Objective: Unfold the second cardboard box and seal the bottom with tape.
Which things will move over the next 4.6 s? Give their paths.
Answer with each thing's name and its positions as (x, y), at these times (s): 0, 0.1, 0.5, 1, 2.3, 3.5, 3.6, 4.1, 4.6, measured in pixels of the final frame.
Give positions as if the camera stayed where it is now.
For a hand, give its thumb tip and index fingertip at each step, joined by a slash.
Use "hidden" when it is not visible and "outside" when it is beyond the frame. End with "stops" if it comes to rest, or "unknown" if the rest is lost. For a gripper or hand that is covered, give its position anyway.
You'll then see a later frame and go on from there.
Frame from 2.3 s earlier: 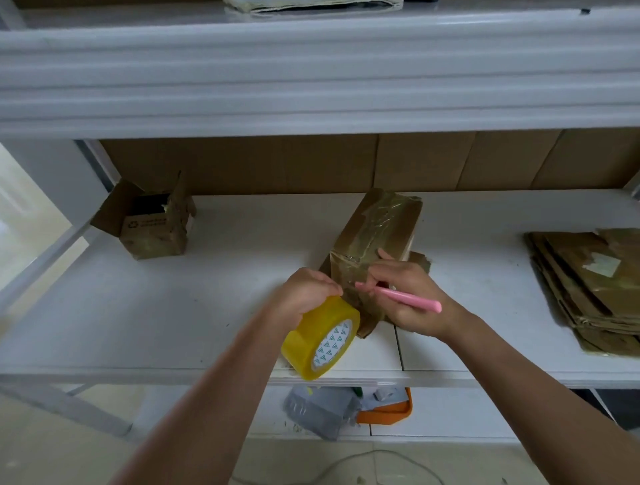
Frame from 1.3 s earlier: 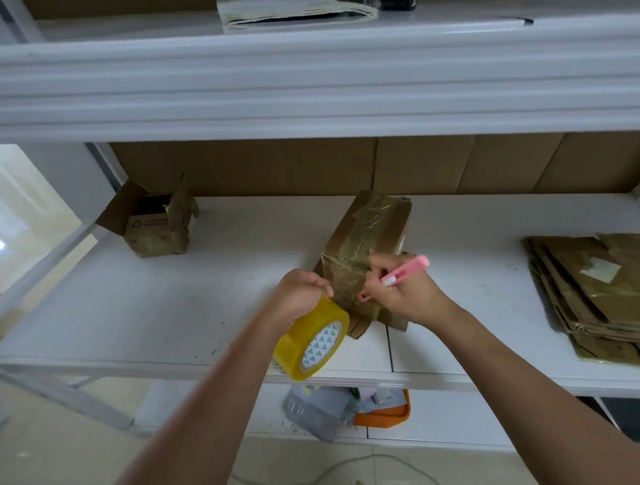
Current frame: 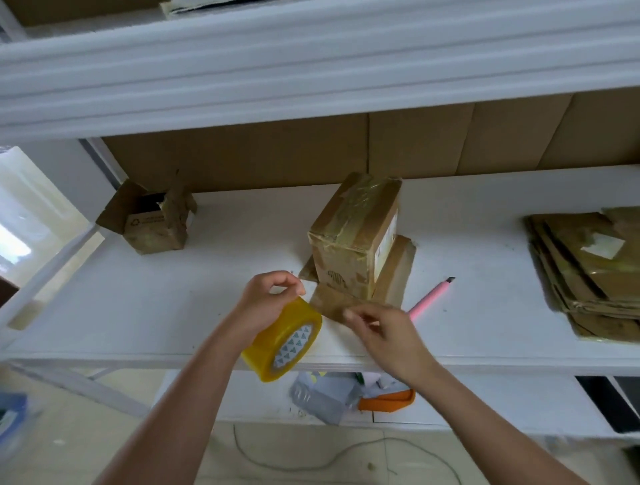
yellow tape roll: (283, 340) (284, 341) (251, 324) (178, 301) (185, 292) (185, 292) (185, 292) (185, 292) (192, 294)
taped brown cardboard box: (357, 238) (357, 238) (357, 238) (357, 238) (344, 255) (344, 257) (343, 258) (346, 256) (344, 253)
left hand: (302, 280)/(305, 289) (306, 284)/(307, 291) (274, 324)/(272, 267) (175, 309)/(193, 272) (327, 292)/(346, 252) (347, 298)/(344, 254) (351, 285)/(344, 255) (335, 296)/(325, 227) (214, 277)/(203, 262)
right hand: (345, 315)/(345, 327) (314, 305)/(320, 328) (292, 290)/(292, 304) (253, 284)/(254, 303) (381, 268)/(356, 257) (357, 289)/(356, 258) (358, 279)/(356, 255) (359, 302)/(360, 240) (267, 304)/(254, 291)

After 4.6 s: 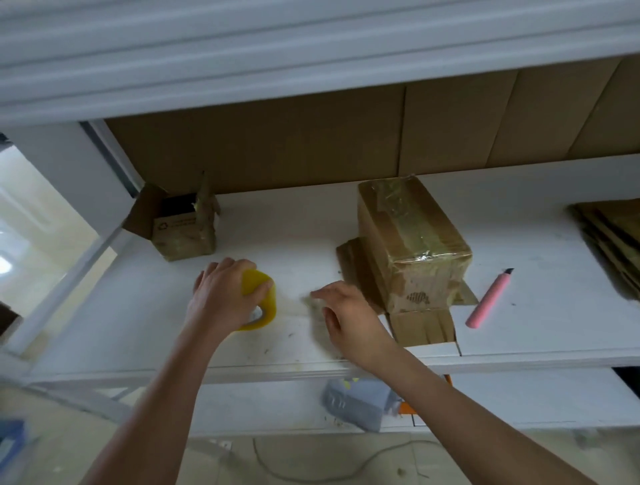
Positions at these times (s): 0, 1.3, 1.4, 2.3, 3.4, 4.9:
yellow tape roll: (248, 299) (220, 279) (226, 269) (371, 283) (366, 290) (347, 323)
taped brown cardboard box: (412, 248) (412, 248) (412, 248) (412, 248) (412, 248) (397, 240)
left hand: (268, 280)/(252, 265) (237, 273)/(229, 239) (243, 262)/(235, 226) (396, 272)/(379, 229) (387, 285)/(368, 247) (377, 268)/(380, 282)
right hand: (330, 307)/(312, 293) (301, 252)/(299, 260) (316, 242)/(309, 245) (479, 230)/(497, 230) (480, 255)/(465, 236) (391, 251)/(417, 243)

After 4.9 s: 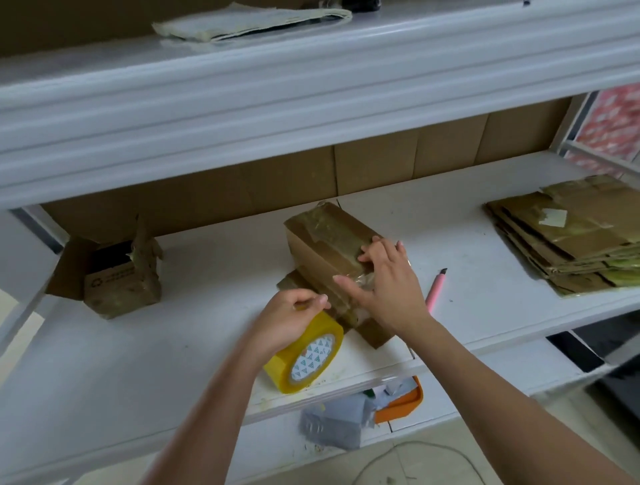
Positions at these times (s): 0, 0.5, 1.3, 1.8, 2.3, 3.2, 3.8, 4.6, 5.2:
yellow tape roll: (304, 352) (303, 352) (302, 352) (278, 360) (261, 367) (264, 371) (182, 381) (174, 383) (181, 373)
pink utility knife: (435, 292) (430, 309) (380, 311) (392, 304) (453, 280) (444, 309) stops
left hand: (326, 292)/(331, 304) (323, 294)/(324, 305) (319, 297)/(324, 304) (300, 305)/(305, 315) (280, 308)/(285, 319) (279, 307)/(284, 328) (183, 373)/(179, 334) (227, 323)/(224, 298) (331, 277)/(337, 287)
right hand: (336, 274)/(359, 262) (439, 301)/(425, 292) (345, 303)/(347, 302) (359, 299)/(371, 309) (424, 255)/(423, 248) (278, 324)/(285, 333) (242, 346)/(246, 359) (295, 323)/(287, 312) (390, 243)/(375, 243)

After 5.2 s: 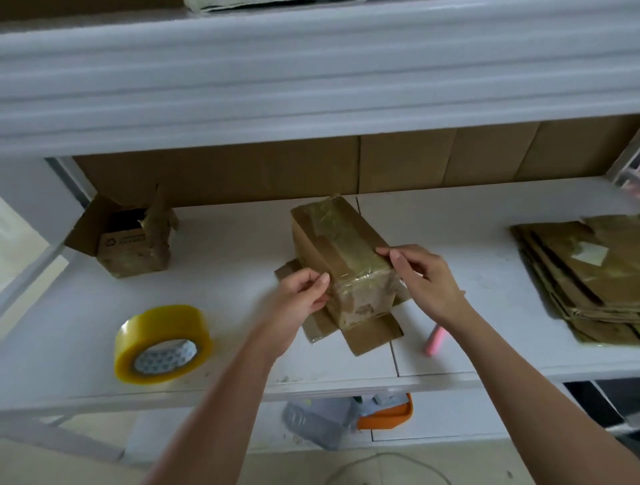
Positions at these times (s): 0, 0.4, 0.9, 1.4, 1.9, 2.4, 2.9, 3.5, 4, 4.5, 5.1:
taped brown cardboard box: (344, 264) (346, 264) (356, 265) (349, 264) (353, 265) (351, 263) (349, 263) (335, 284) (348, 283) (336, 277) (334, 278)
left hand: (326, 277)/(331, 288) (327, 281)/(331, 289) (365, 275)/(365, 264) (345, 279)/(350, 263) (327, 297)/(357, 270) (348, 297)/(350, 268) (348, 285)/(349, 267) (285, 245)/(271, 262) (326, 294)/(323, 272) (320, 297)/(324, 277) (173, 310)/(153, 334)
right hand: (393, 252)/(377, 250) (387, 263)/(376, 252) (381, 282)/(376, 253) (383, 274)/(377, 252) (404, 274)/(381, 256) (393, 284)/(383, 253) (389, 275)/(379, 252) (396, 238)/(399, 215) (387, 257)/(380, 233) (361, 305)/(349, 280) (239, 330)/(217, 317)

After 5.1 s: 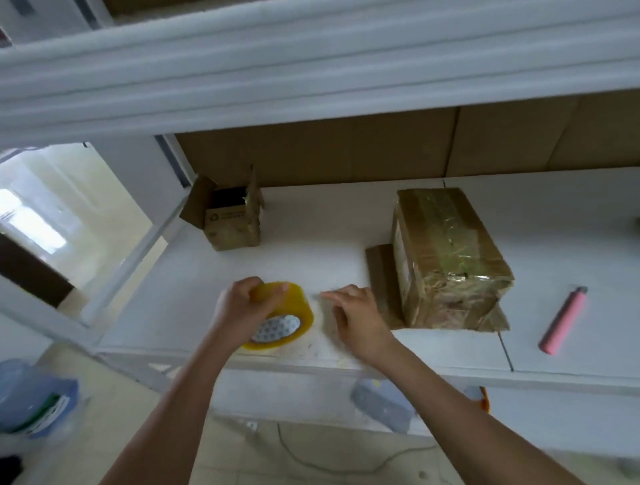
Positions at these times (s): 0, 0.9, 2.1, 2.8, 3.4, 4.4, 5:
yellow tape roll: (275, 315) (239, 328) (371, 293) (382, 312) (389, 316) (390, 332) (390, 342)
left hand: (284, 282)/(266, 302) (238, 299)/(232, 319) (413, 259)/(366, 273) (412, 274)/(384, 288) (421, 273)/(385, 294) (412, 284)/(412, 286) (415, 285)/(409, 291)
right hand: (340, 307)/(317, 293) (305, 285)/(297, 265) (531, 261)/(525, 274) (505, 285)/(523, 284) (487, 273)/(486, 252) (436, 268)/(446, 243) (582, 325)/(563, 289)

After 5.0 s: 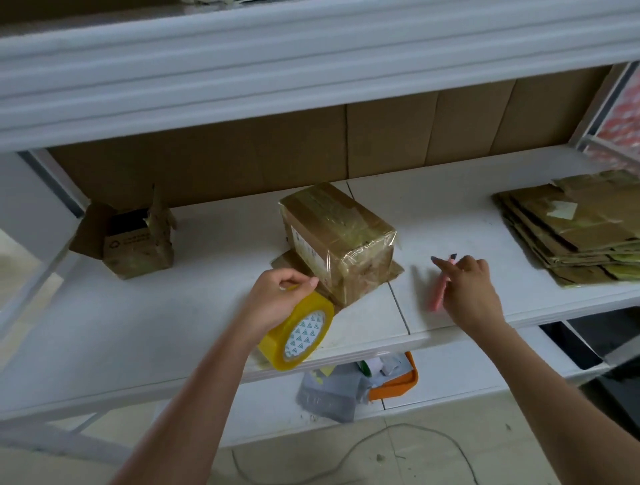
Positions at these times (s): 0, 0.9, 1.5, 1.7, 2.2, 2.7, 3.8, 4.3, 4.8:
yellow tape roll: (297, 330) (284, 328) (279, 326) (272, 325) (275, 328) (281, 330) (77, 359) (85, 345) (119, 333)
pink utility knife: (442, 287) (345, 280) (362, 303) (377, 283) (444, 269) (415, 286) stops
left hand: (317, 276)/(314, 282) (300, 276)/(301, 281) (297, 276)/(302, 282) (287, 273)/(290, 278) (286, 274)/(288, 279) (288, 271)/(294, 285) (146, 360)/(142, 310) (151, 306)/(147, 291) (297, 259)/(303, 270)
right hand: (454, 284)/(439, 258) (319, 269)/(314, 257) (340, 294)/(341, 299) (339, 285)/(348, 294) (441, 261)/(442, 245) (316, 307)/(317, 317) (204, 316)/(215, 332) (233, 320)/(232, 294) (394, 224)/(386, 212)

